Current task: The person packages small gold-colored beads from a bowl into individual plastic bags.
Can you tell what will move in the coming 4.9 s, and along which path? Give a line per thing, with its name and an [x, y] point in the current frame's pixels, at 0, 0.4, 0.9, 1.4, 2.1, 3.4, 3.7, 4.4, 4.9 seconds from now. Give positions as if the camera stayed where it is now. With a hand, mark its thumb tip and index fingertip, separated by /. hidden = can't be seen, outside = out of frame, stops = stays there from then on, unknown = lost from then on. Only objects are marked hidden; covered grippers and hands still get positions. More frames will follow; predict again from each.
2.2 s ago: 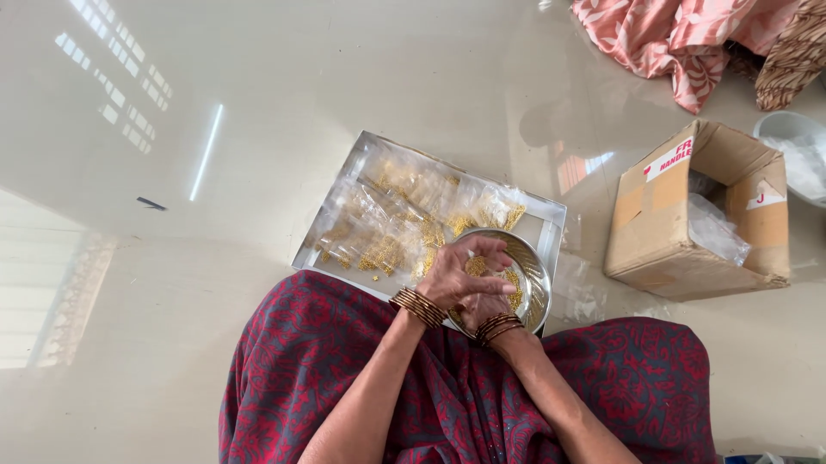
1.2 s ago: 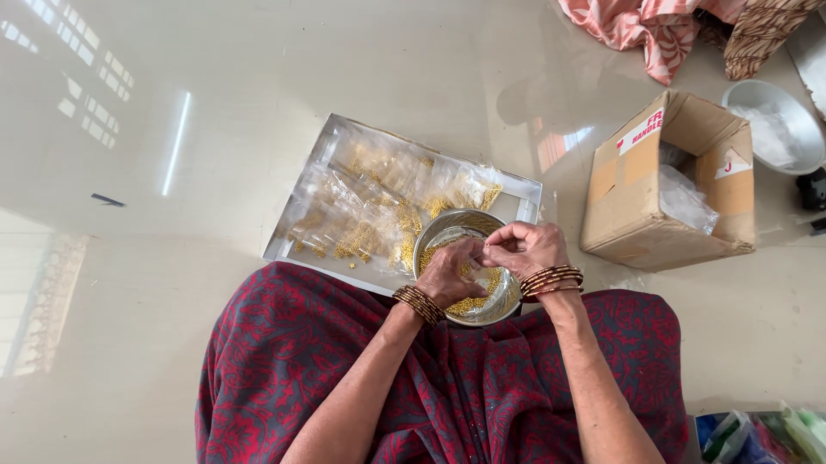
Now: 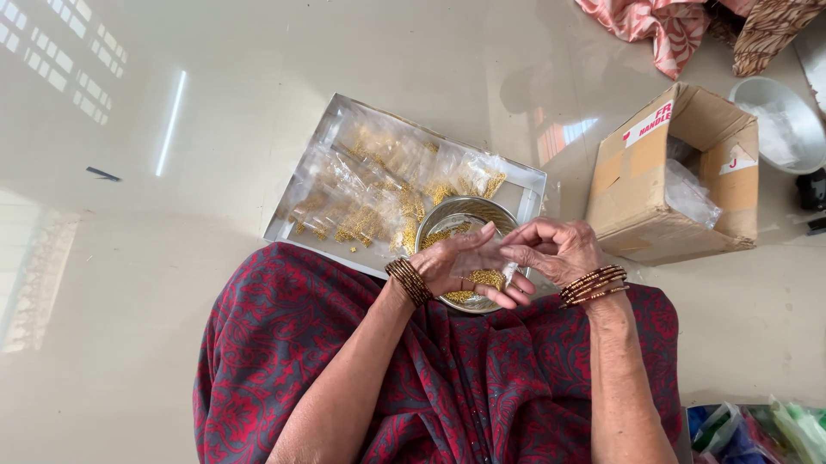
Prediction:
small clear plastic bag of gold beads: [490, 267] [501, 252] [498, 249] [495, 257] [491, 257] [528, 198] [484, 189] [491, 181] [491, 181]
left hand: [488, 223]/[529, 262] [483, 255]/[512, 248] [501, 275]/[511, 240] [469, 216]/[499, 241] [494, 275]/[497, 242] [439, 226]/[444, 236] [434, 227]/[437, 234] [426, 219]/[431, 227] [436, 222]/[440, 230]
right hand: [508, 250]/[509, 243] [525, 237]/[535, 236] [532, 243]/[537, 235] [525, 248]/[526, 242] [527, 243]/[526, 238] [542, 189]/[541, 184] [499, 189]/[498, 187] [542, 280]/[545, 268] [571, 258]/[571, 256]

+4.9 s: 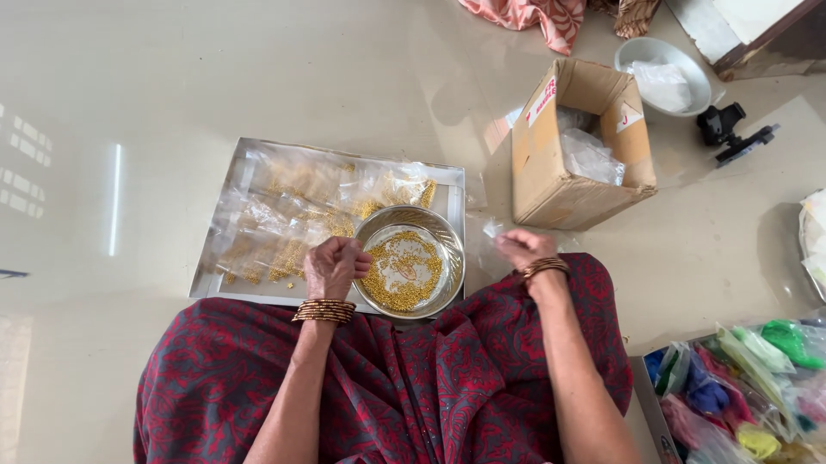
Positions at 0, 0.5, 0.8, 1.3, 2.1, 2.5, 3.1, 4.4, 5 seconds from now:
empty clear plastic bag: [494, 233] [442, 263] [427, 264] [435, 303] [422, 261] [420, 269] [446, 276] [439, 299] [422, 274]
left hand: [354, 239]/[362, 245] [418, 267]/[426, 262] [413, 265]/[421, 267] [424, 274]/[432, 275] [395, 255]/[399, 261] [388, 245]/[401, 256] [388, 244]/[414, 267] [413, 276]/[416, 283] [400, 252]/[390, 253]
right hand: [497, 242]/[498, 239] [457, 251]/[447, 249] [448, 248]/[429, 254] [435, 282]/[432, 263] [484, 238]/[489, 231] [446, 268]/[442, 260] [453, 258]/[452, 260] [429, 283]/[443, 286] [436, 269]/[443, 273]

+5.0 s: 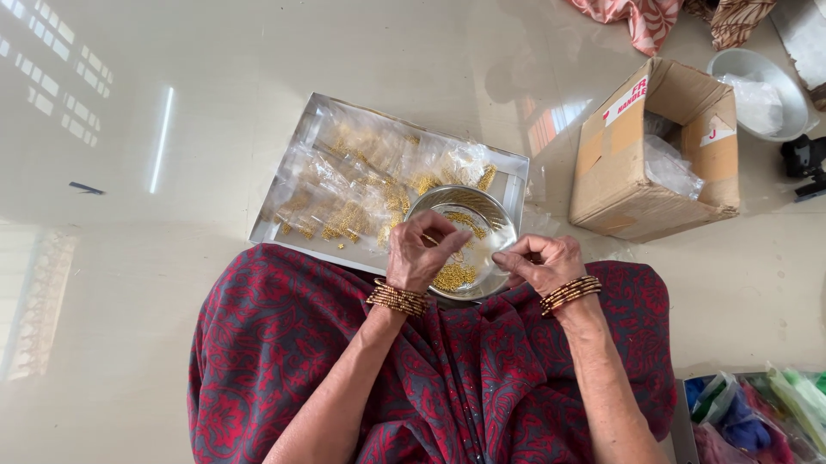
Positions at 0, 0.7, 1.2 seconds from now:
left hand: [464, 232]/[452, 232] [505, 281]/[490, 253] [479, 256]/[474, 256]
right hand: [497, 256]/[502, 261] [500, 245]/[512, 257] [490, 249]/[492, 232]

